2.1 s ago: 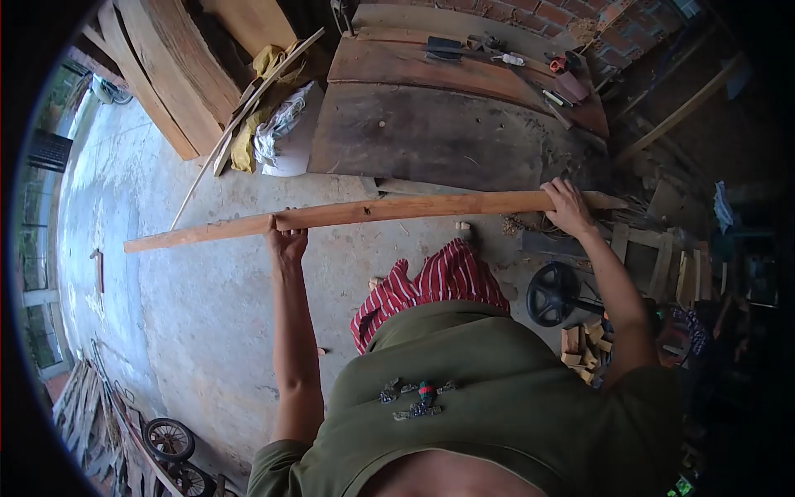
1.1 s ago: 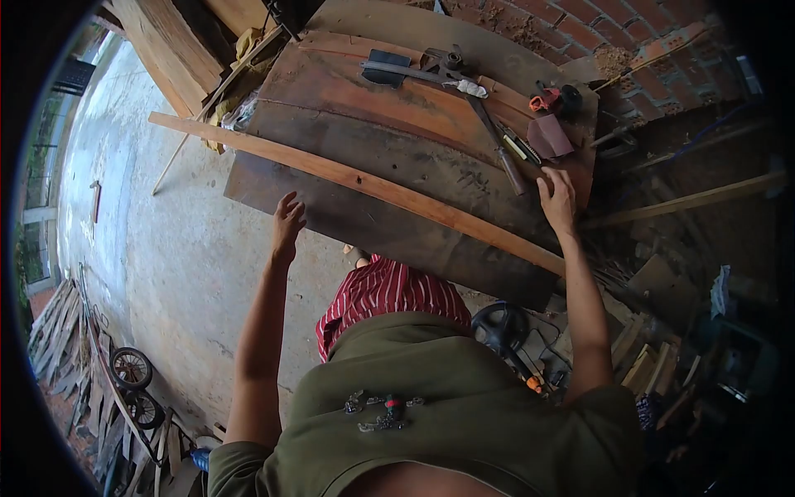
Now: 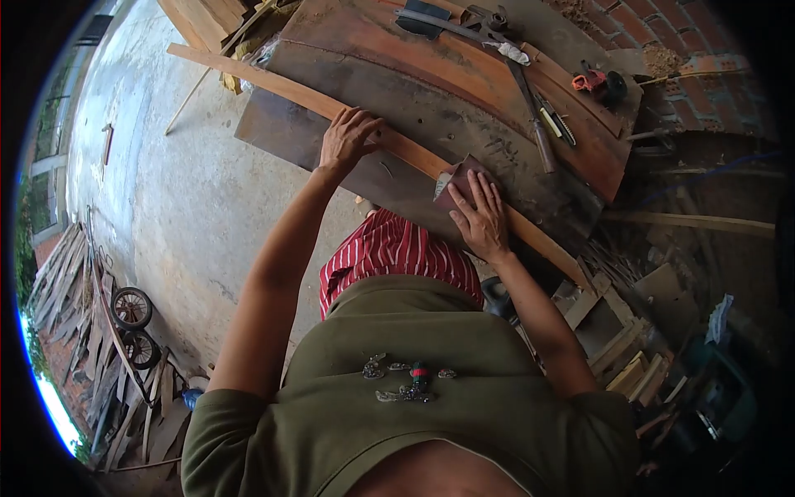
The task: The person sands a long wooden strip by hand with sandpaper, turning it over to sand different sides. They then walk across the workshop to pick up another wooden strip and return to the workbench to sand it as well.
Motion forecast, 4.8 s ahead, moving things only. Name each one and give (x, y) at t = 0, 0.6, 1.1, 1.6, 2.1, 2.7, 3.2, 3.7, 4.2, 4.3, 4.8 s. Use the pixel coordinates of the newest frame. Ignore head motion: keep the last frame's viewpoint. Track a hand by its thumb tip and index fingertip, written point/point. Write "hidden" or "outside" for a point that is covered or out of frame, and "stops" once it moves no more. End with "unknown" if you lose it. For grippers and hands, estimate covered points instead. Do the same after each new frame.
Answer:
long wooden strip with cross cuts on one side: (397, 144) (422, 156) (433, 157) (440, 157) (450, 160) (452, 171) (449, 169) (442, 167) (430, 168) (433, 177) (467, 183)
folded maroon sandpaper: (462, 184) (525, 209) (577, 223) (608, 228) (607, 217) (604, 245) (599, 238) (565, 223) (562, 219) (574, 226) (606, 221)
left hand: (378, 145)/(384, 118) (379, 148)/(379, 123) (378, 149)/(380, 125) (381, 149)/(383, 127) (384, 148)/(384, 127) (388, 146)/(389, 124) (387, 149)/(392, 127) (389, 150)/(390, 128) (394, 159)/(401, 139) (405, 173)/(403, 156) (452, 182)/(451, 172)
right hand: (459, 210)/(453, 182) (511, 227)/(527, 202) (556, 226)/(585, 220) (596, 226)/(616, 233) (596, 216)/(615, 223) (614, 248)/(612, 250) (607, 246)/(610, 249) (555, 231)/(568, 225) (549, 225)/(557, 217) (564, 230)/(569, 221) (597, 226)/(602, 222)

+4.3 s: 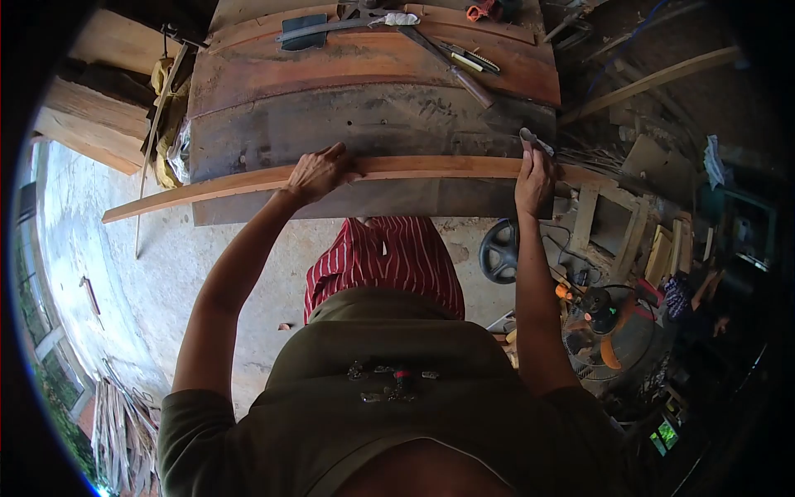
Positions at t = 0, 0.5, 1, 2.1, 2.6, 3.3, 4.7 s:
long wooden strip with cross cuts on one side: (385, 166) (424, 155) (446, 154) (463, 149) (461, 154) (469, 153) (449, 144)
folded maroon sandpaper: (535, 143) (562, 123) (574, 139) (594, 145) (630, 157) (600, 145) (601, 138)
left hand: (358, 176)/(348, 163) (404, 161)/(399, 154) (399, 162)/(394, 152) (409, 156)/(406, 146) (401, 151)/(404, 143) (398, 157)/(401, 144) (448, 147)/(431, 133)
right hand: (528, 151)/(528, 140) (557, 132)/(559, 126) (576, 148)/(581, 142) (576, 140)/(600, 158) (621, 146)/(622, 146) (600, 139)/(594, 141) (604, 146)/(606, 146)

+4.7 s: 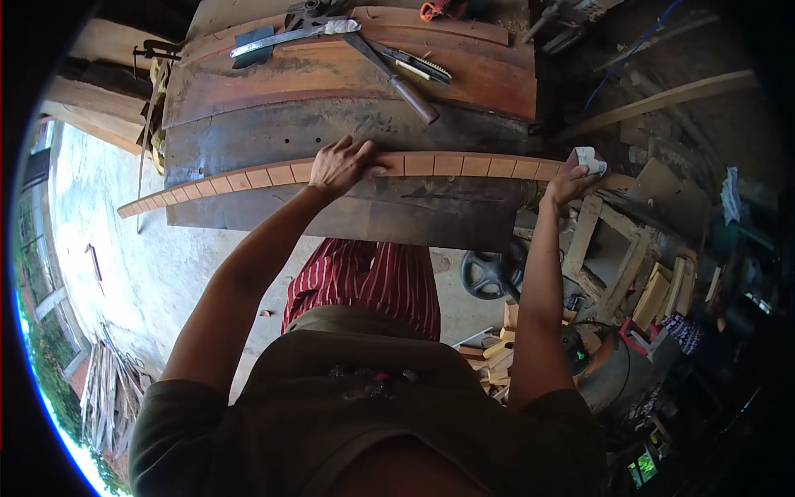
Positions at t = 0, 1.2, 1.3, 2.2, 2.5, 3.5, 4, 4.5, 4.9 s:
long wooden strip with cross cuts on one side: (388, 164) (395, 158) (394, 158) (422, 158) (418, 159) (421, 161) (405, 159) (316, 175) (300, 176)
folded maroon sandpaper: (588, 162) (581, 156) (593, 156) (585, 144) (618, 150) (647, 160) (613, 146) (473, 144) (382, 155)
left hand: (380, 169)/(364, 153) (355, 171)/(365, 145) (355, 171)/(365, 145) (381, 175)/(382, 145) (378, 175)/(381, 146) (376, 179)/(380, 147) (382, 174)/(384, 145) (370, 182)/(370, 147) (243, 209)/(232, 186)
right hand: (589, 172)/(594, 172) (590, 164)/(605, 157) (598, 162)/(611, 158) (588, 138)/(586, 155) (617, 144)/(622, 165) (645, 147)/(643, 157) (603, 150)/(618, 146) (463, 169)/(474, 147) (383, 180)/(387, 155)

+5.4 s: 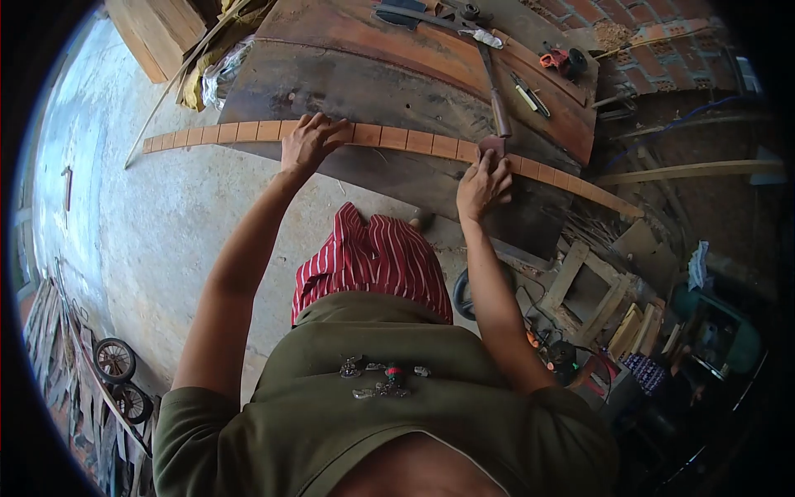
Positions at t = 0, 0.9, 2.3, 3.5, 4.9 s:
long wooden strip with cross cuts on one side: (397, 138) (421, 151) (467, 170) (307, 151) (232, 146)
folded maroon sandpaper: (492, 149) (507, 159) (513, 171) (528, 172) (127, 162)
wooden-handled chisel: (494, 89) (431, 67) stops
left hand: (340, 143)/(345, 121) (335, 153)/(337, 125) (386, 159)/(389, 149) (154, 149)/(145, 174) (130, 154)/(149, 149)
right hand: (476, 166)/(491, 152) (521, 168)/(533, 150) (515, 189)/(524, 169) (523, 175)/(538, 168) (136, 164)/(131, 151)

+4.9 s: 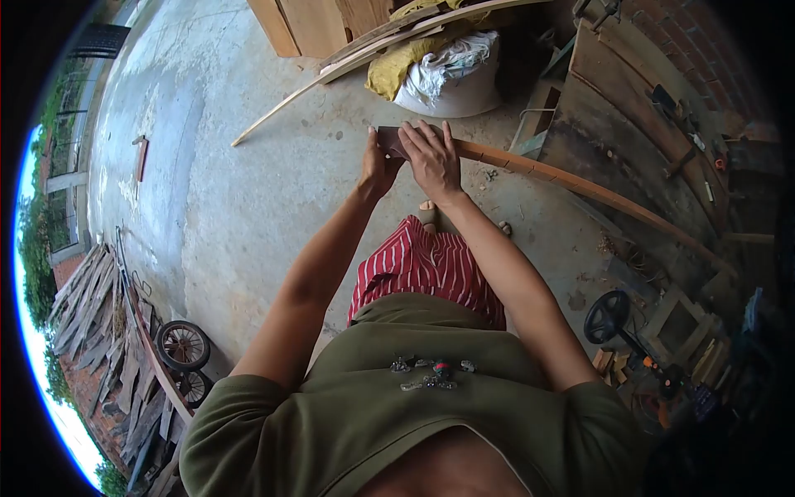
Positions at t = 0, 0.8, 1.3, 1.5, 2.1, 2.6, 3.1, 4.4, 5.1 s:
long wooden strip with cross cuts on one side: (586, 189) (600, 193) (604, 189) (604, 185) (609, 189) (619, 187) (619, 189) (619, 189) (615, 195)
folded maroon sandpaper: (393, 142) (568, 175) (433, 145) (463, 147) (439, 145) (591, 166) (481, 135) (470, 141) (449, 157)
left hand: (369, 129)/(403, 133) (429, 137)/(435, 136) (409, 110)/(439, 140) (399, 103)/(441, 135) (405, 113)/(446, 132) (457, 147)/(479, 122) (465, 150)/(468, 141) (461, 154)/(460, 154) (429, 113)/(466, 153)
right hand: (414, 150)/(404, 128) (567, 195)/(576, 171) (448, 166)/(452, 139) (481, 165)/(479, 140) (457, 163)/(453, 138) (591, 182)/(602, 168) (484, 160)/(499, 136) (489, 167)/(498, 138) (470, 178)/(471, 151)

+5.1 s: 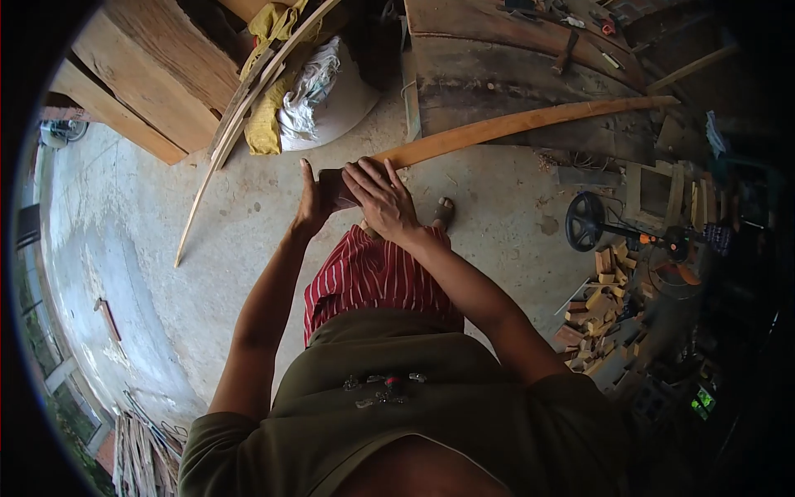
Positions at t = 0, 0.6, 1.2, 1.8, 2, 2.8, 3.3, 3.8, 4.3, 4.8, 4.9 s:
long wooden strip with cross cuts on one side: (512, 124) (513, 125) (509, 126) (531, 118) (532, 117) (549, 125) (552, 123) (541, 129) (562, 120) (550, 126) (550, 124)
folded maroon sandpaper: (337, 188) (341, 185) (328, 185) (394, 152) (458, 125) (547, 108) (584, 107) (591, 108) (523, 121) (482, 138) (530, 117)
left hand: (297, 160)/(353, 171) (302, 163)/(356, 169) (295, 173)/(350, 169) (380, 182)/(370, 144) (386, 181)/(373, 159) (376, 217)/(357, 195) (360, 194)/(355, 193) (382, 194)/(365, 188) (418, 168)/(409, 155) (417, 195)/(392, 178) (406, 195)/(389, 178)
right hand: (367, 193)/(352, 170) (364, 193)/(355, 169) (345, 199)/(335, 176) (415, 168)/(410, 142) (472, 146)/(472, 119) (552, 126)/(559, 107) (588, 117)/(592, 106) (596, 120)/(600, 107) (537, 137)/(536, 115) (502, 154)/(497, 128) (540, 137)/(542, 113)

